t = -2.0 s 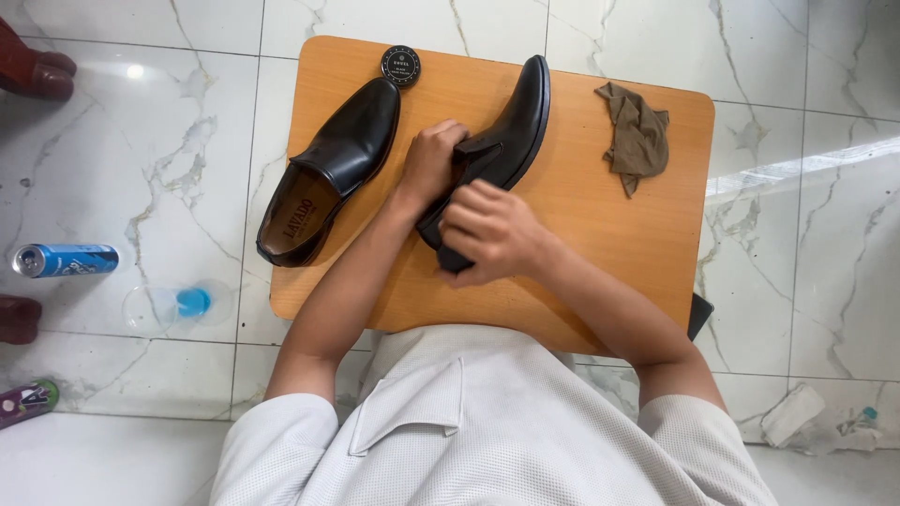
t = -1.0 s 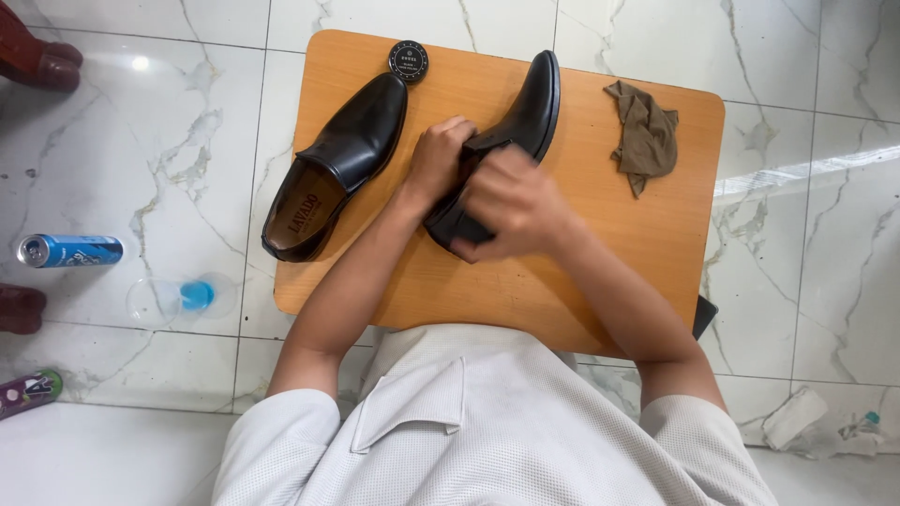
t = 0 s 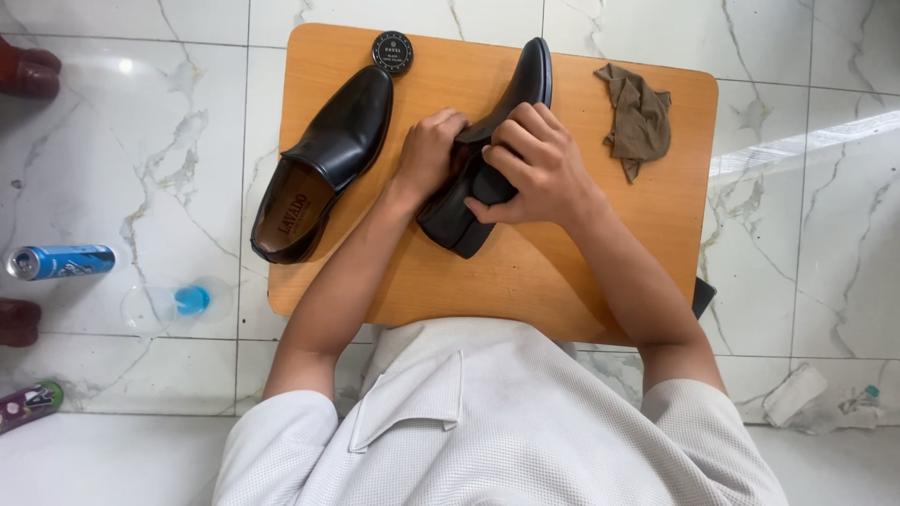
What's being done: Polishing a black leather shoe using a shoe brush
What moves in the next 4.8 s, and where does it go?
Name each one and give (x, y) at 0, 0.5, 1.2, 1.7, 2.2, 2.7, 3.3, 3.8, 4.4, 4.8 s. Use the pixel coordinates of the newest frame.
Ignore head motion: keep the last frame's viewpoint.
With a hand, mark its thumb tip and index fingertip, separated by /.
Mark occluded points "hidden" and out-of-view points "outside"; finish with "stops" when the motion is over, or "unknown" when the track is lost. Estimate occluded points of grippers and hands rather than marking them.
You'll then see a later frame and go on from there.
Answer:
black shoe brush: (506, 166) (498, 173) (475, 220) (510, 176) (505, 171) (497, 175) (461, 234) (481, 197) (506, 169) (521, 159)
right hand: (462, 191)/(489, 159) (448, 205)/(479, 173) (440, 246)/(463, 216) (473, 208)/(496, 170) (467, 195)/(494, 163) (454, 198)/(484, 165) (429, 256)/(445, 233) (439, 220)/(469, 197) (465, 194)/(494, 160) (477, 181)/(511, 159)

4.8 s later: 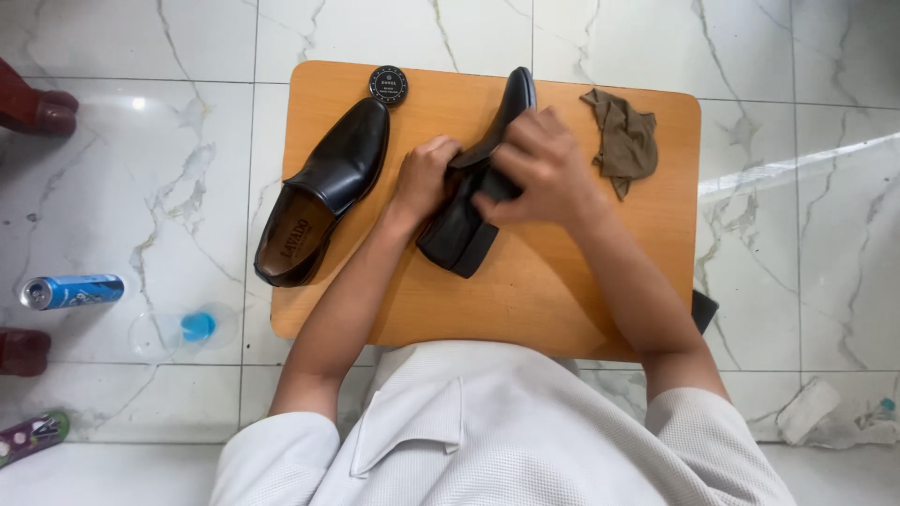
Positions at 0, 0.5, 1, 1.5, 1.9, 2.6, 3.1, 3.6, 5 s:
black leather shoe: (478, 171) (478, 165) (477, 163) (477, 151) (476, 154) (476, 188) (485, 207) stops
black shoe brush: (512, 169) (503, 174) (503, 173) (483, 207) (480, 202) (503, 175) (524, 152) (527, 167) (539, 129)
left hand: (451, 164)/(461, 155) (450, 157)/(461, 150) (455, 157)/(460, 148) (452, 150)/(460, 148) (454, 154)/(463, 151) (448, 174)/(461, 169) (443, 188)/(474, 175) stops
right hand: (470, 191)/(502, 168) (463, 197)/(493, 168) (462, 199)/(491, 167) (439, 228)/(473, 198) (444, 227)/(472, 197) (455, 198)/(493, 167) (474, 174)/(508, 140) (500, 201)/(505, 167) (508, 143)/(529, 108)

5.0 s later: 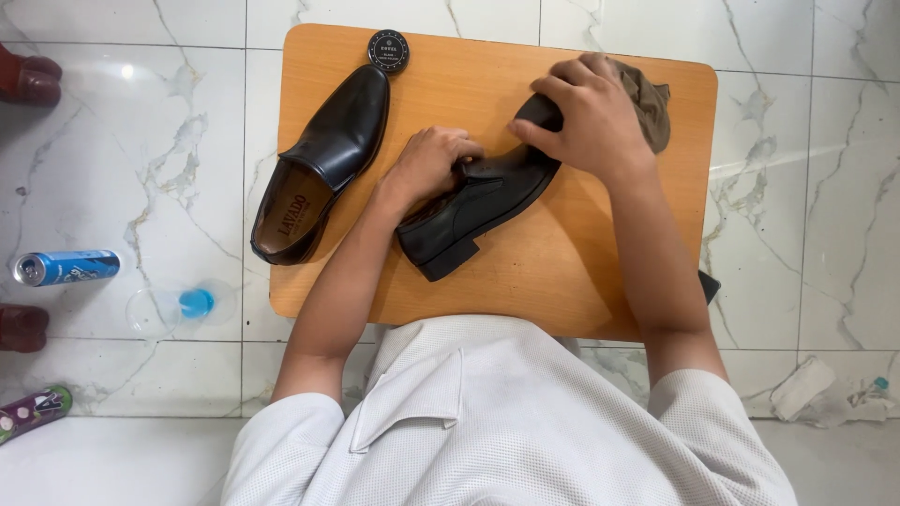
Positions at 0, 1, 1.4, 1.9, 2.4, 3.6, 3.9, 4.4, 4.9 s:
black leather shoe: (492, 190) (494, 195) (494, 199) (494, 197) (494, 197) (496, 207) stops
black shoe brush: (548, 108) (533, 138) (540, 153) (558, 133) (560, 123) (538, 152) (546, 151) (563, 129) (566, 132)
left hand: (447, 171)/(480, 160) (459, 166)/(463, 170) (460, 171)/(483, 165) (456, 169)/(485, 163) (454, 173)/(482, 166) (453, 172)/(473, 175) stops
right hand: (516, 123)/(538, 85) (499, 157)/(503, 140) (519, 175)/(510, 155) (543, 159)/(534, 128) (532, 138)/(547, 113) (524, 163)/(520, 140) (529, 169)/(523, 150) (550, 141)/(541, 122) (552, 144)/(547, 122)

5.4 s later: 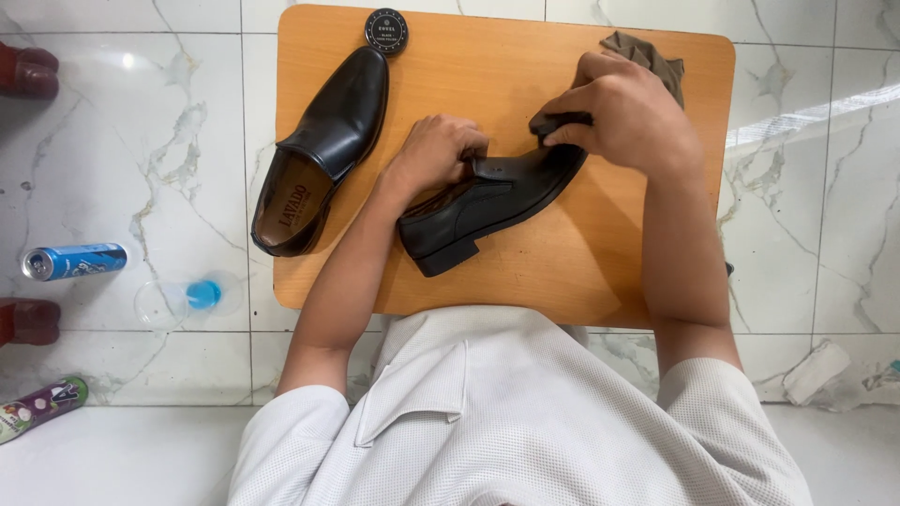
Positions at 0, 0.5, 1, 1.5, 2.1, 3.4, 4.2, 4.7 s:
black leather shoe: (501, 190) (487, 186) (487, 121) (478, 113) (478, 124) (474, 128) (477, 158) (472, 166)
black shoe brush: (565, 121) (503, 184) (451, 197) (482, 164) (443, 237) (496, 149) (535, 98) (548, 83)
left hand: (462, 153)/(474, 159) (465, 148)/(473, 147) (461, 117)/(478, 95) (460, 107)/(478, 62) (441, 118)/(475, 67) (441, 131)/(476, 75) (477, 94)/(491, 108) (483, 107)/(492, 122)
right hand: (549, 138)/(540, 107) (473, 233)/(492, 172) (430, 228)/(420, 185) (438, 198)/(464, 144) (415, 258)/(426, 227) (450, 177)/(484, 124) (541, 96)/(539, 76) (548, 88)/(552, 66)

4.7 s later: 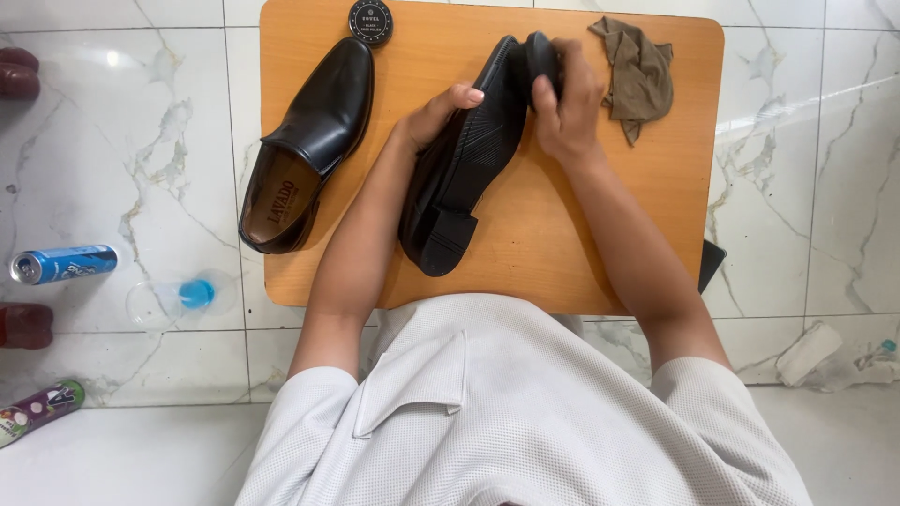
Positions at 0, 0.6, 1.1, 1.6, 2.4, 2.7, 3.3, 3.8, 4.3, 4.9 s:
black shoe brush: (539, 69) (540, 60) (524, 95) (524, 99) (523, 60) (522, 74) (531, 56) (529, 73) (520, 101) (510, 109)
left hand: (472, 94)/(482, 110) (468, 95)/(474, 116) (468, 94)/(477, 114) (472, 87)/(490, 109) (472, 56)/(498, 77) (472, 62)/(499, 75) (483, 78)/(505, 95) (484, 83)/(495, 115) (481, 84)/(501, 109) (471, 59)/(504, 64)
right hand: (538, 74)/(542, 51) (541, 59)/(543, 33) (514, 115)/(513, 57) (511, 115)/(515, 62) (517, 75)/(535, 27) (515, 87)/(533, 40) (531, 68)/(538, 27) (522, 86)/(533, 30) (511, 127)/(518, 61) (497, 133)/(504, 70)

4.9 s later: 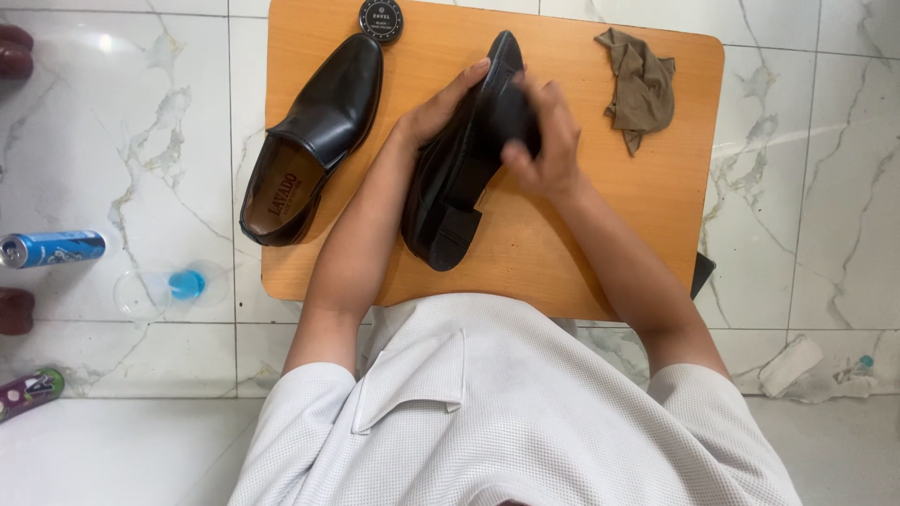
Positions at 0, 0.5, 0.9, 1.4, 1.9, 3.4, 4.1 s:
black leather shoe: (463, 152) (460, 145) (468, 135) (466, 126) (469, 134) (459, 164) (471, 181)
black shoe brush: (516, 118) (500, 129) (518, 100) (497, 150) (524, 84) (529, 72) (522, 90)
left hand: (478, 69)/(507, 75) (469, 56)/(491, 68) (459, 54)/(500, 40) (455, 56)/(493, 39) (467, 62)/(502, 45) (482, 106)/(507, 95) (488, 85)/(511, 87)
right hand: (503, 140)/(511, 80) (485, 150)/(500, 90) (508, 118)/(528, 63) (481, 175)/(494, 115) (518, 97)/(530, 56) (532, 77)/(533, 48) (502, 103)/(496, 74)

